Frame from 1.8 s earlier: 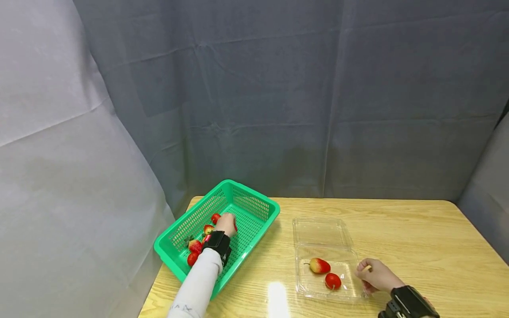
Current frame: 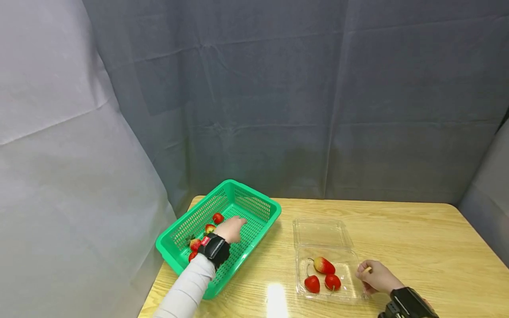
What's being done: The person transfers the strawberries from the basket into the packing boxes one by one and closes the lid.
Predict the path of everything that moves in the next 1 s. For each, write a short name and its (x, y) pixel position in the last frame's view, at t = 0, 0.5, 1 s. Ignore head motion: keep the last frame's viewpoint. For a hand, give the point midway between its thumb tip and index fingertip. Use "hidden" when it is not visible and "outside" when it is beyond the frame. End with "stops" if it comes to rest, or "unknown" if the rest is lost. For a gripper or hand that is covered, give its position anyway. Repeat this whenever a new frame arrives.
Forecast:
small red strawberry: (226, 246) (238, 232) (252, 217)
left hand: (252, 230) (222, 252) (260, 221)

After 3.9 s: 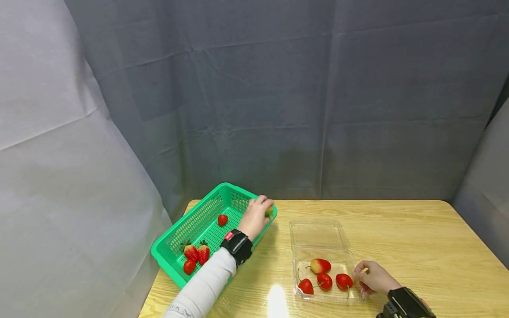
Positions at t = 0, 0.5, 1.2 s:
large leafy strawberry: (269, 212) (322, 284) (319, 279)
left hand: (278, 211) (329, 283) (280, 209)

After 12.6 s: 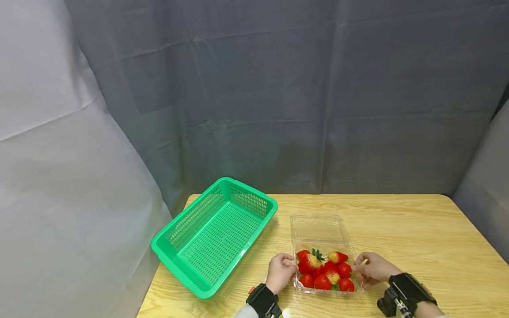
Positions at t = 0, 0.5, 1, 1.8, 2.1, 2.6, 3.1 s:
clear plastic clamshell box: (323, 254) (323, 254) (323, 254) (326, 250) (328, 263) (326, 267) (327, 268)
left hand: (301, 261) (302, 260) (301, 260) (302, 260) (302, 260) (299, 259) (305, 272)
right hand: (359, 261) (345, 213) unknown

